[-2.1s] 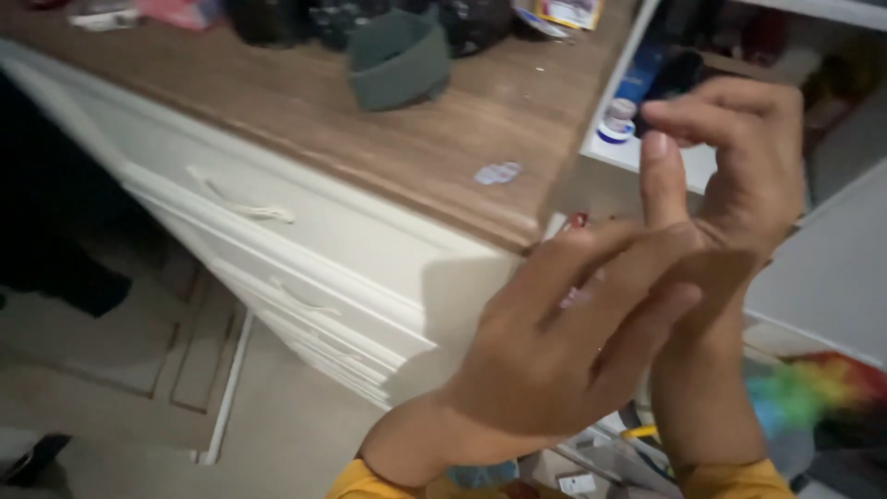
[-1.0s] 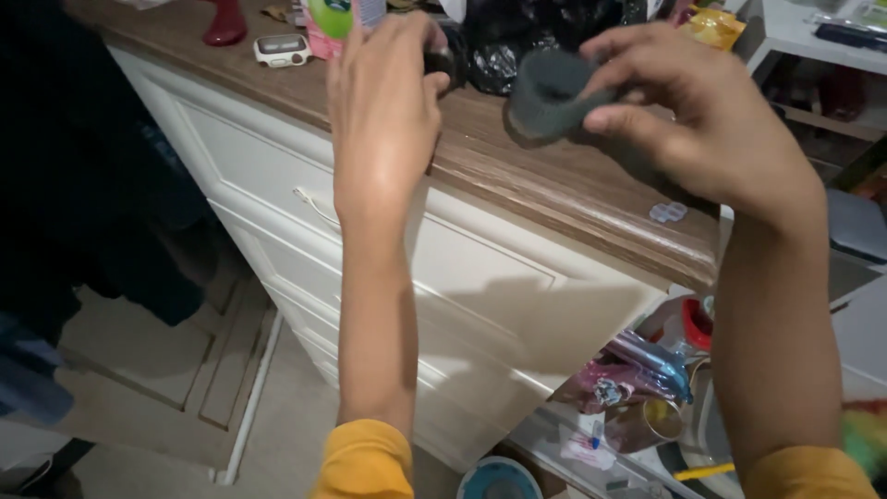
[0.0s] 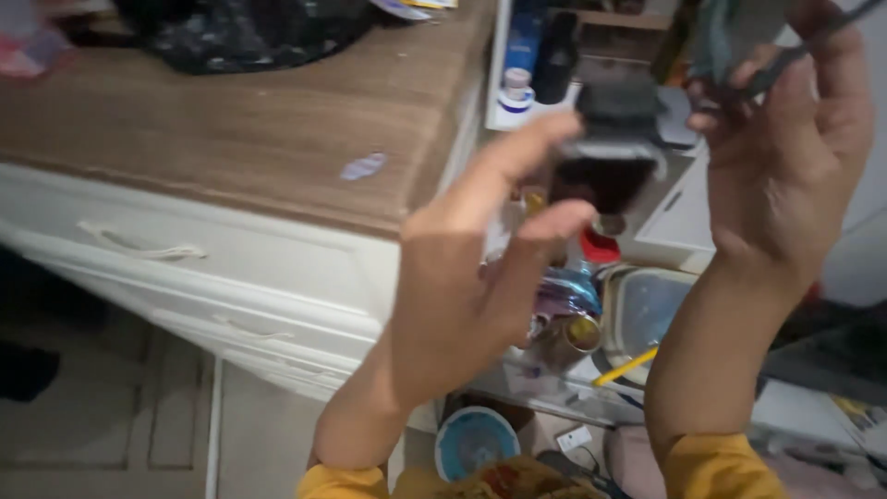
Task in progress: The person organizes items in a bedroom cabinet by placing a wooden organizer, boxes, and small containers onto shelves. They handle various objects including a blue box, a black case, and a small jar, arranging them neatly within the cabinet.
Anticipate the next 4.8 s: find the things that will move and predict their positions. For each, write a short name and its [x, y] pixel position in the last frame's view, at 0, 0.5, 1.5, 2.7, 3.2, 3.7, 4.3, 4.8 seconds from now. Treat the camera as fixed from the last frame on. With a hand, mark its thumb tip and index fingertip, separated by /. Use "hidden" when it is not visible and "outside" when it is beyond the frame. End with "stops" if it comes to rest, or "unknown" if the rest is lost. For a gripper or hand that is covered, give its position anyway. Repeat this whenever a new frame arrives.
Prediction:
dark green watch strap: [748, 44] [762, 128] [613, 95] hidden hidden hidden hidden hidden
black smartwatch: [610, 155] [621, 113] hidden hidden hidden hidden hidden hidden
metal safety pins: hidden hidden [443, 24] [443, 24] [430, 26] [418, 29] hidden hidden
left hand: [567, 194]/[568, 124] [588, 133]/[630, 99] [586, 114]/[600, 84] [565, 217]/[572, 182] [546, 217]/[551, 186] [542, 220]/[544, 190] [550, 219]/[555, 195] [548, 175]/[539, 163]
right hand: [788, 72]/[799, 21] [755, 162]/[755, 152] [645, 114]/[628, 88] [464, 31]/[445, 18] [394, 37]/[412, 11] [428, 10]/[414, 19] [452, 128]/[383, 93] [469, 102]/[439, 103]

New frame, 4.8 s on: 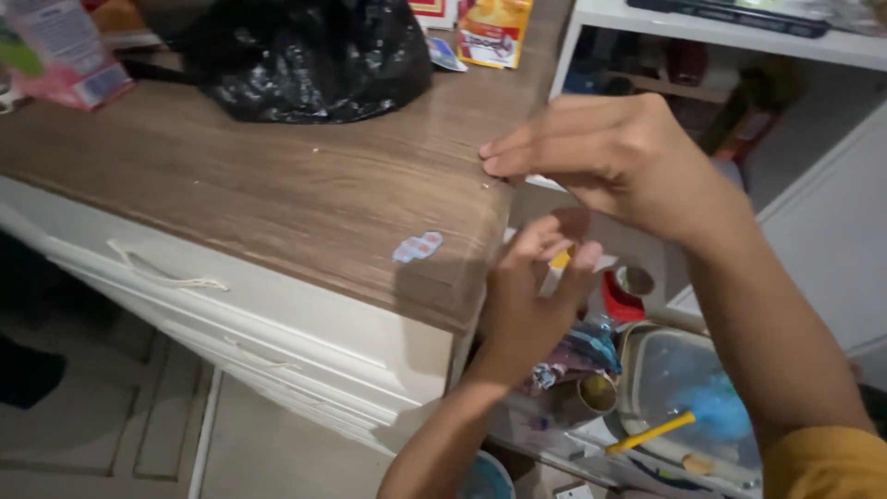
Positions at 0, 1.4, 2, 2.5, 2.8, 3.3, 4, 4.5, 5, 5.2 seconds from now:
white watch case: outside outside outside outside outside outside outside [144, 307] [587, 382] [639, 305]
left hand: [594, 248]/[583, 230] [590, 238]/[585, 219] [607, 297]/[613, 274] [461, 416]/[464, 401] [342, 440]/[345, 420] [135, 372]/[149, 343] outside [150, 332]/[100, 289] [593, 414]/[581, 365] [641, 344]/[626, 286]
right hand: [525, 172]/[491, 169] [644, 169]/[616, 156] [602, 179]/[582, 163] [425, 295]/[412, 239] [376, 320]/[359, 274] [204, 393]/[166, 352] [82, 382]/[62, 347] [194, 374]/[158, 343] [608, 414]/[610, 396] [648, 327]/[659, 310]

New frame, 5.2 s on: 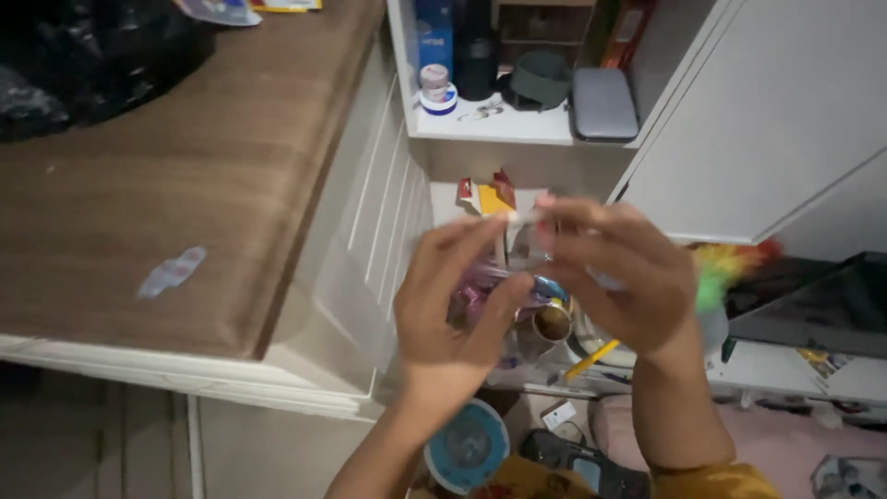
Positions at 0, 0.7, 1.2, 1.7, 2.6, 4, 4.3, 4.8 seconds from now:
blue passport photo: [219, 10] [219, 10] [219, 10] [219, 10] hidden outside [402, 62] [413, 156]
left hand: [525, 280]/[498, 223] [509, 208]/[504, 183] [489, 208]/[485, 184] [479, 222]/[477, 198] [379, 476]/[359, 466] [469, 392]/[473, 373] [499, 310]/[488, 267] [423, 156]/[439, 129]
right hand: [540, 259]/[544, 239] outside outside [531, 26]/[516, 15] [425, 360]/[418, 356] [307, 17]/outside [448, 68]/[464, 59] [449, 137]/[417, 129]

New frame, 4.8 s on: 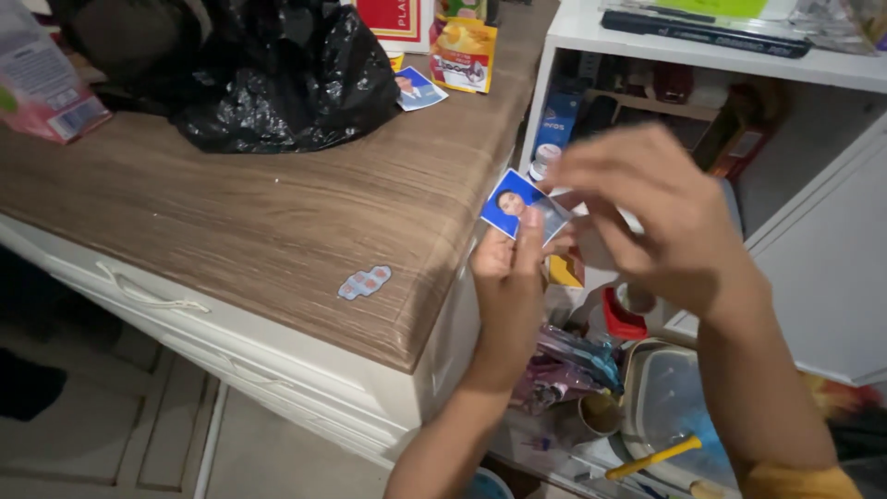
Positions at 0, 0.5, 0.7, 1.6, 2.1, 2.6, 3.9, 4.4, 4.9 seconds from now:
blue passport photo: [524, 209] [517, 234] [522, 235] [537, 252] [574, 266] [637, 261] [710, 157] hidden hidden
blue passport photo: [419, 89] [422, 99] [459, 141] [575, 243] [639, 265] [634, 276] [717, 166] hidden hidden
left hand: [536, 211]/[550, 191] [538, 232]/[550, 235] [532, 228]/[549, 218] [530, 246]/[595, 261] [550, 255]/[588, 283] [618, 272]/[652, 308] [634, 257]/[623, 222] [626, 258]/[630, 239] [615, 256]/[621, 239]
right hand: [569, 200]/[544, 188] [440, 196]/[413, 120] [481, 214]/[468, 106] [591, 299]/[578, 300] [643, 317]/[635, 319] [606, 334]/[609, 332] [742, 174]/[733, 179] [732, 128]/[721, 118] [720, 124]/[717, 117]

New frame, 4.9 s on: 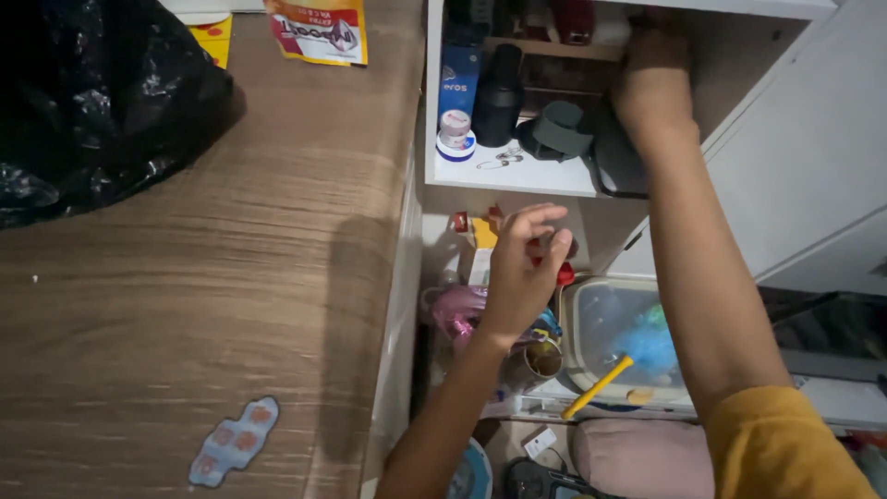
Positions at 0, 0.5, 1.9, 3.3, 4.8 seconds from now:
yellow Imboost sachet: [319, 30] [319, 30] [319, 30] [584, 309] [618, 344]
left hand: [564, 234]/[564, 212] [572, 235]/[568, 215] [546, 247]/[540, 224] [596, 329]/[584, 321] [618, 370]/[608, 367]
right hand: [630, 61]/[625, 54] [631, 97]/[624, 79] [528, 52]/[529, 41] [619, 320]/[620, 320] [658, 328]/[643, 320]

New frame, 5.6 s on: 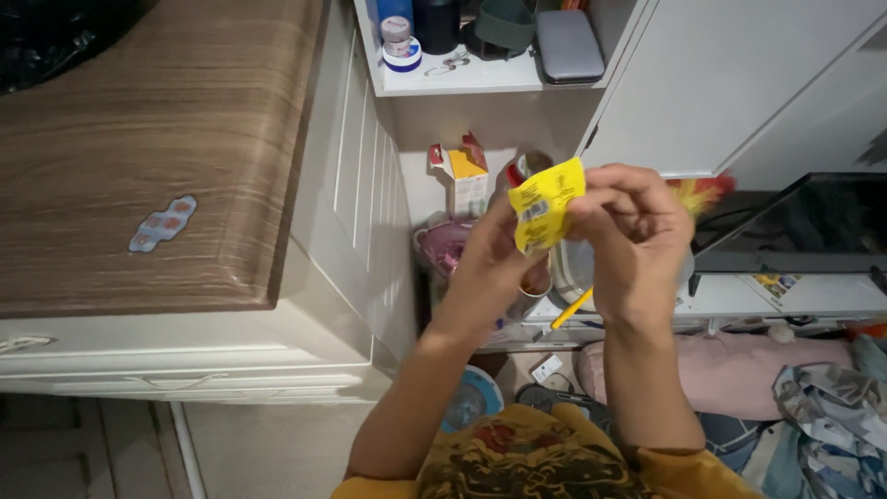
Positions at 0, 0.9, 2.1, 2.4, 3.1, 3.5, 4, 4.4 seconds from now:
yellow Imboost sachet: [547, 204] [608, 180] [666, 206] [673, 208] [664, 219] [657, 230] [652, 228] [616, 200]
left hand: [552, 243]/[546, 196] [575, 193]/[573, 167] [602, 244]/[605, 197] [591, 241]/[606, 203] [616, 266]/[613, 217] [601, 235]/[611, 205] [588, 222]/[603, 198] [592, 230]/[591, 173]
right hand: [575, 201]/[594, 171] [654, 187]/[657, 168] [703, 217]/[705, 199] [709, 221]/[714, 204] [689, 225]/[697, 208] [690, 242]/[700, 225] [668, 250]/[692, 226] [616, 225]/[624, 239]

